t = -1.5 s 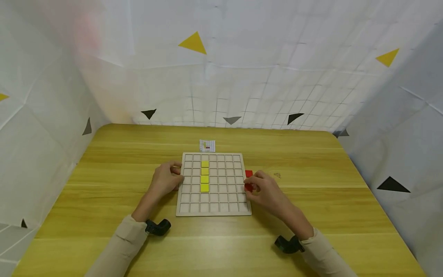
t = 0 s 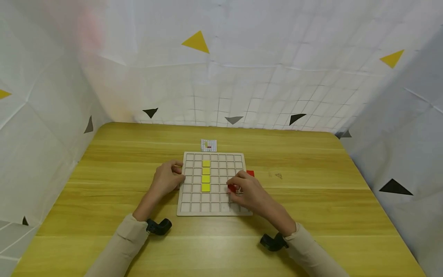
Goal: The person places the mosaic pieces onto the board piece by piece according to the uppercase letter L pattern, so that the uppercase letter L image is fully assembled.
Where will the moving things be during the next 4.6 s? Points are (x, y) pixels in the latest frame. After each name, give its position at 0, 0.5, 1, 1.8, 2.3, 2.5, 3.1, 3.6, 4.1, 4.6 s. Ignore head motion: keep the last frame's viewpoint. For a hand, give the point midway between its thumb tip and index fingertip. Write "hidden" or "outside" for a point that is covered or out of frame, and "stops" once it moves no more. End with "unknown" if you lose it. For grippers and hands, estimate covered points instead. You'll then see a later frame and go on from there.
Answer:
red square mosaic tile: (232, 188) (226, 188) (220, 187) (215, 187) stops
right hand: (233, 191) (227, 190) (221, 190) (216, 189) (217, 189) (217, 190) (216, 189) (223, 190) (233, 190) (242, 191)

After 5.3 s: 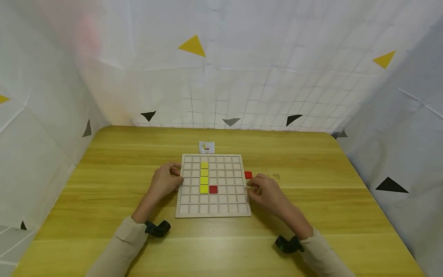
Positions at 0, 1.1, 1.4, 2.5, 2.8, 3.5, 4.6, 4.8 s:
right hand: (252, 190) (261, 186) (260, 183) (254, 175) stops

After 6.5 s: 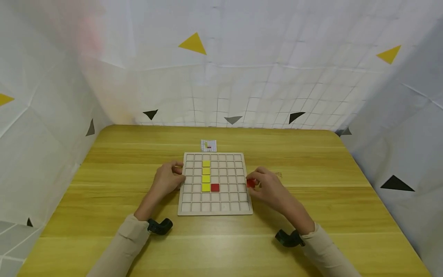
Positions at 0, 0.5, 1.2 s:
red square mosaic tile: (251, 182) (243, 185) (231, 186)
right hand: (252, 185) (244, 188) (232, 189)

